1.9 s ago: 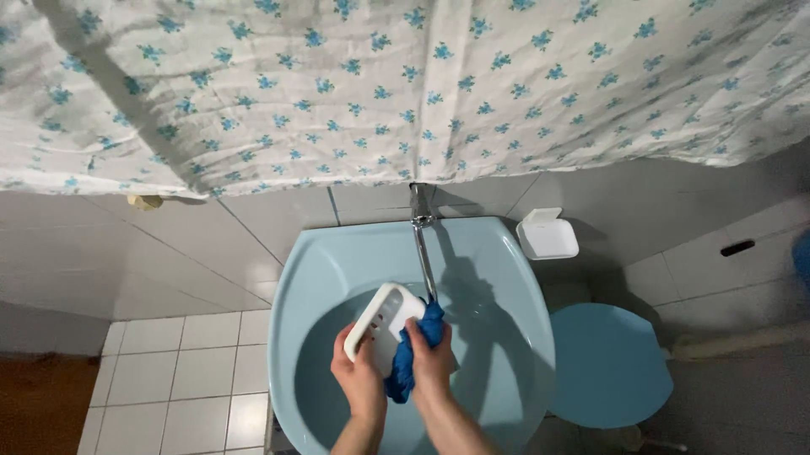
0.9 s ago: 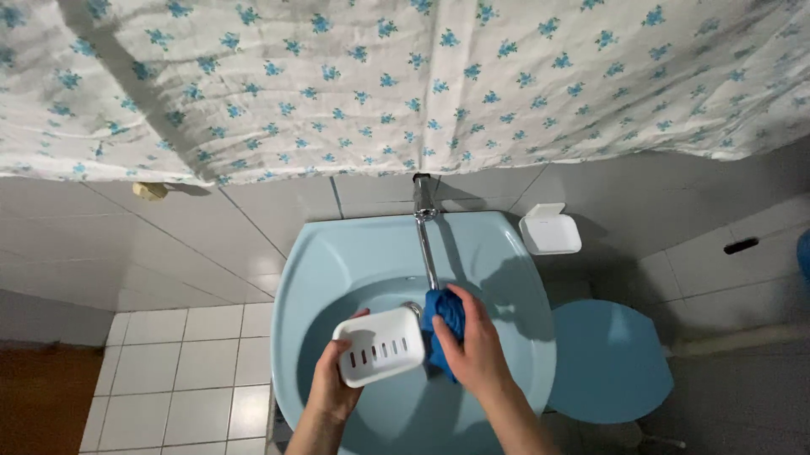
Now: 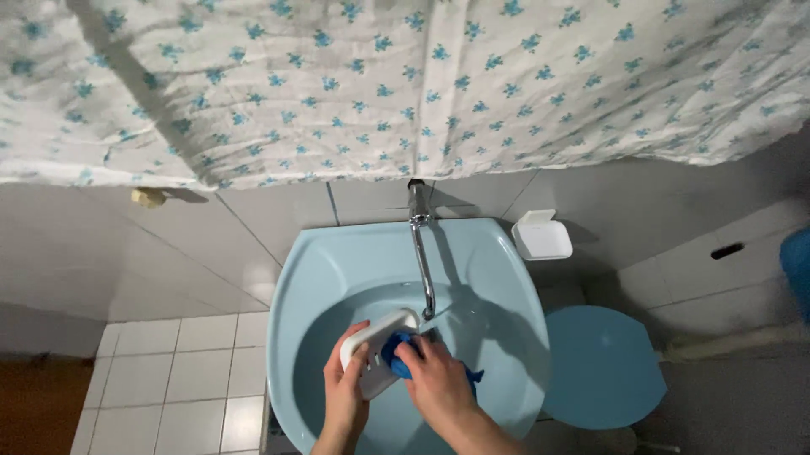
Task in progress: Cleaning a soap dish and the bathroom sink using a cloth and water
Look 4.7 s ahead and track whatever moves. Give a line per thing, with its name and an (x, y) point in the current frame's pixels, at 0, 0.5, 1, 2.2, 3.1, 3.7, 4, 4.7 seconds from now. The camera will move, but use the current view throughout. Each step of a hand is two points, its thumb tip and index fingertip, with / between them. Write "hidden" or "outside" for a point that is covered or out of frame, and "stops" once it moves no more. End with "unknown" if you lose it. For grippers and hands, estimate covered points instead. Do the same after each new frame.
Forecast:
white slotted soap dish tray: (377, 350) (380, 356) (387, 339) (369, 359) (376, 336) (347, 348) (370, 331) (343, 355)
blue cloth: (402, 354) (414, 332) (373, 382) (397, 336) (392, 374) (379, 337) (347, 366) (386, 336)
left hand: (364, 345)/(365, 326) (350, 345)/(363, 330) (346, 338)/(359, 327) (368, 366)/(373, 349) (361, 356)/(354, 335) (330, 349)/(342, 347) (314, 347)/(341, 344) (330, 346)/(333, 359)
right hand: (409, 380)/(401, 354) (409, 325)/(414, 309) (363, 381)/(357, 367) (395, 354)/(399, 315) (391, 361)/(396, 358) (373, 335)/(388, 307) (339, 372)/(332, 348) (373, 329)/(384, 295)

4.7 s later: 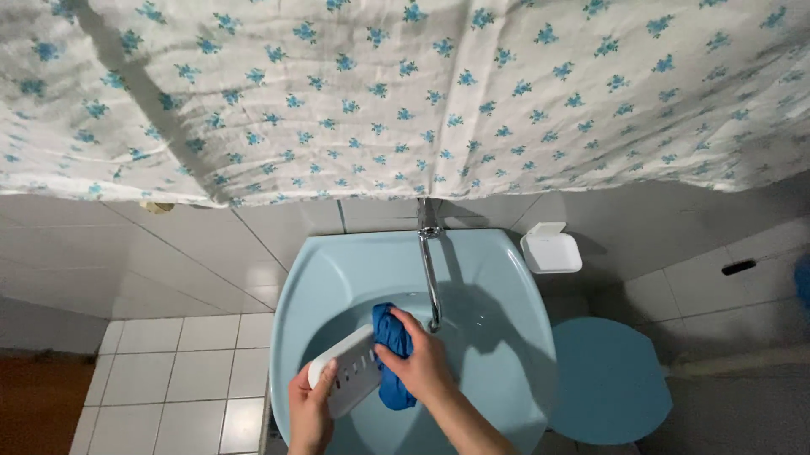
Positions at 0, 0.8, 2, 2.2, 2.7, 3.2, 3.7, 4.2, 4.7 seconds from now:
white slotted soap dish tray: (347, 370) (348, 359) (367, 395) (367, 392) (345, 389) (301, 357) (323, 349) (396, 330) (476, 314)
blue cloth: (392, 354) (383, 356) (378, 392) (377, 414) (394, 380) (344, 268) stops
left hand: (334, 361)/(336, 374) (316, 356)/(332, 374) (338, 366)/(347, 347) (340, 369)/(339, 343) (319, 370)/(328, 372) (274, 354)/(284, 353) (297, 341)/(304, 340) (369, 356)/(357, 326) (460, 349)/(435, 308)
right hand: (379, 345)/(390, 310) (371, 343)/(386, 318) (420, 359)/(379, 363) (409, 371)/(366, 372) (380, 363)/(377, 348) (363, 247)/(375, 248) (362, 325)/(356, 323) (439, 327)/(432, 323) (520, 312)/(512, 304)

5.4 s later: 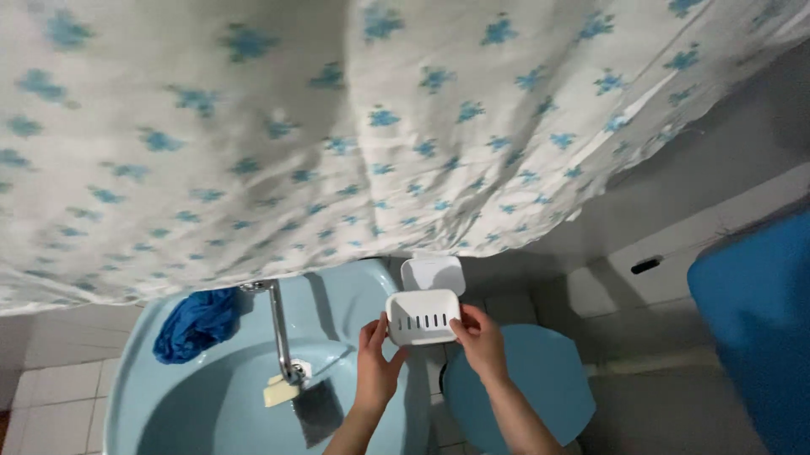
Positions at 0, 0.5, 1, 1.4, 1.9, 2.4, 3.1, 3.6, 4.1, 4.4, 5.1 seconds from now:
white slotted soap dish tray: (423, 317) (432, 292) (433, 294) (434, 295) (435, 296) (438, 288) (440, 282) (432, 278) stops
cream soap bar: (280, 393) (280, 393) (280, 393) (280, 393) (280, 393) (280, 393) (280, 393) (280, 393) (280, 393) (280, 393) (293, 384)
left hand: (406, 348)/(382, 310) (414, 313)/(402, 291) (416, 310)/(401, 303) (413, 306)/(404, 303) (407, 295)/(406, 302) (412, 297)/(412, 304) (419, 312)/(409, 296) (418, 323)/(415, 304) (379, 373)/(380, 356) (323, 423)/(325, 426) outside/(266, 449)
right hand: (453, 321)/(457, 308) (455, 289)/(460, 300) (457, 280)/(462, 288) (462, 277)/(467, 280) (466, 278)/(469, 277) (462, 275)/(463, 280) (463, 279)/(464, 282) (456, 296)/(468, 280) (415, 319)/(409, 314) (336, 396)/(323, 399) (293, 392)/(291, 380)

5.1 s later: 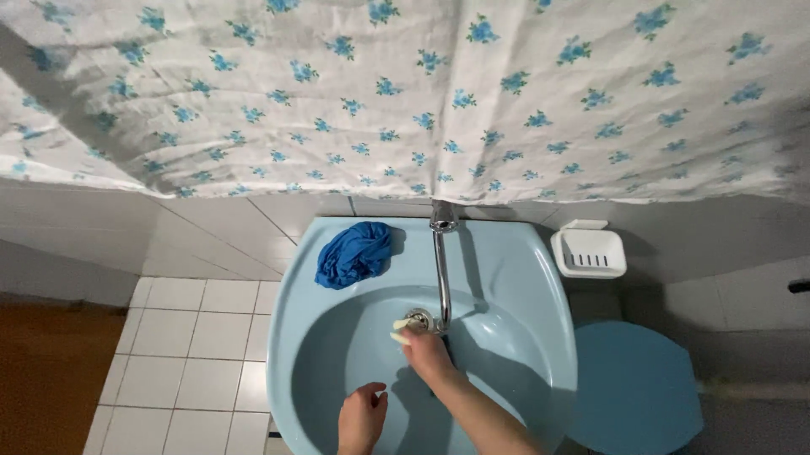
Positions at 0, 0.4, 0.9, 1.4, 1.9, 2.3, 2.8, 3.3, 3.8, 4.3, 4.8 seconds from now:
cream soap bar: (406, 335) (437, 332) (436, 329) (456, 341) (507, 307) (579, 246) (572, 252) stops
left hand: (382, 396)/(387, 389) (396, 383)/(401, 376) (400, 382)/(404, 377) (410, 384)/(413, 378) (416, 381)/(418, 376) (424, 383)/(426, 379) (427, 386)/(427, 385) (419, 389)/(419, 384) (393, 345)/(388, 328) (387, 346)/(393, 332) (391, 334)/(396, 326)
right hand: (404, 343)/(403, 332) (435, 333)/(437, 331) (432, 335)/(434, 328) (460, 343)/(457, 335) (504, 319)/(511, 301) (578, 257)/(576, 240) (567, 259)/(559, 245) (566, 254)/(565, 247) (410, 338)/(407, 331) (411, 327)/(408, 324) (412, 334)/(405, 319)

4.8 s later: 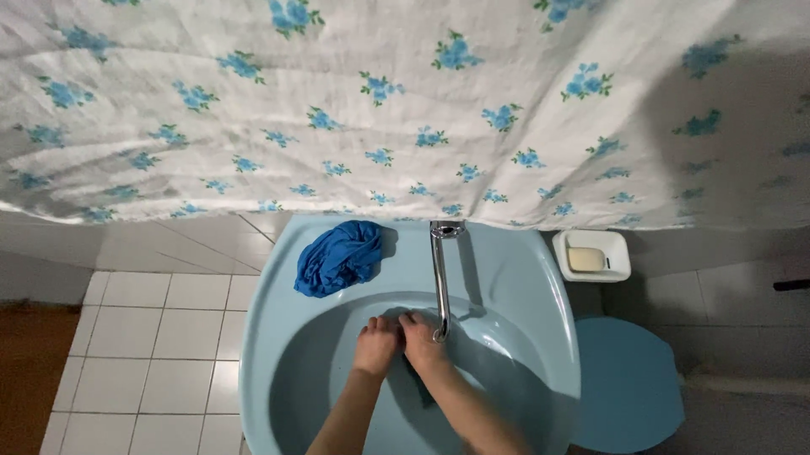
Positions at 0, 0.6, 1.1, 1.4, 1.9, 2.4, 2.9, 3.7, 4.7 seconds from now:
small cream soap scraps: hidden (427, 325) (435, 329) (444, 333) (446, 332) (449, 333) (452, 333) (457, 336) (604, 251)
left hand: (387, 334)/(391, 326) (424, 329)/(423, 334) (401, 330)/(400, 333) (402, 330)/(402, 323) (405, 321)/(406, 317) (416, 325)/(414, 316) (401, 329)/(402, 327) (404, 334)/(404, 338) (557, 307)/(556, 311)
right hand: (410, 333)/(402, 319) (433, 323)/(431, 318) (431, 318)/(433, 319) (440, 325)/(442, 318) (442, 323)/(442, 319) (433, 324)/(436, 323) (440, 338)/(438, 332) (442, 338)/(441, 333) (584, 255)/(588, 256)

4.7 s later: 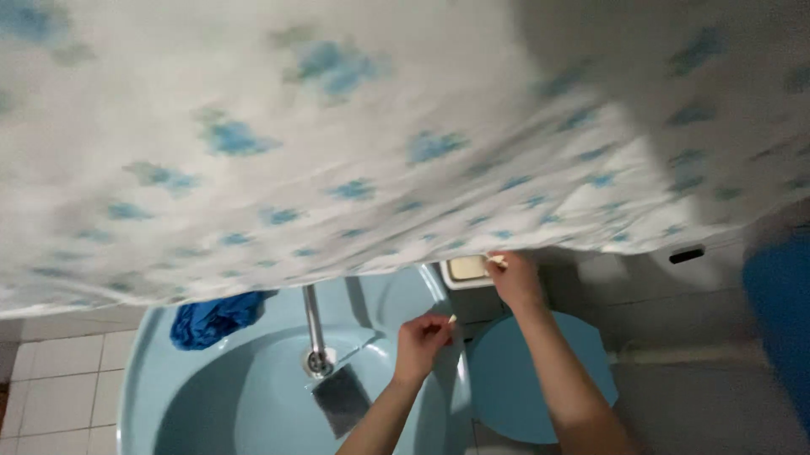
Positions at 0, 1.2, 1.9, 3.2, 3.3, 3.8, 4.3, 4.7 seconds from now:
dark gray scouring pad: (342, 399) (342, 399) hidden (329, 336) (296, 343) (360, 323) (364, 433) hidden
left hand: (452, 324)/(453, 328) (423, 333)/(427, 328) (333, 360)/(331, 373) (253, 413)/(265, 398) (250, 420)/(261, 404) (263, 438)/(273, 423) (263, 454)/(275, 438) outside/(254, 439)
right hand: (487, 265)/(494, 263) (439, 312)/(433, 310) (347, 390)/(335, 375) (310, 359)/(327, 326) (268, 370)/(292, 335) (358, 365)/(357, 331) outside/(364, 422) outside

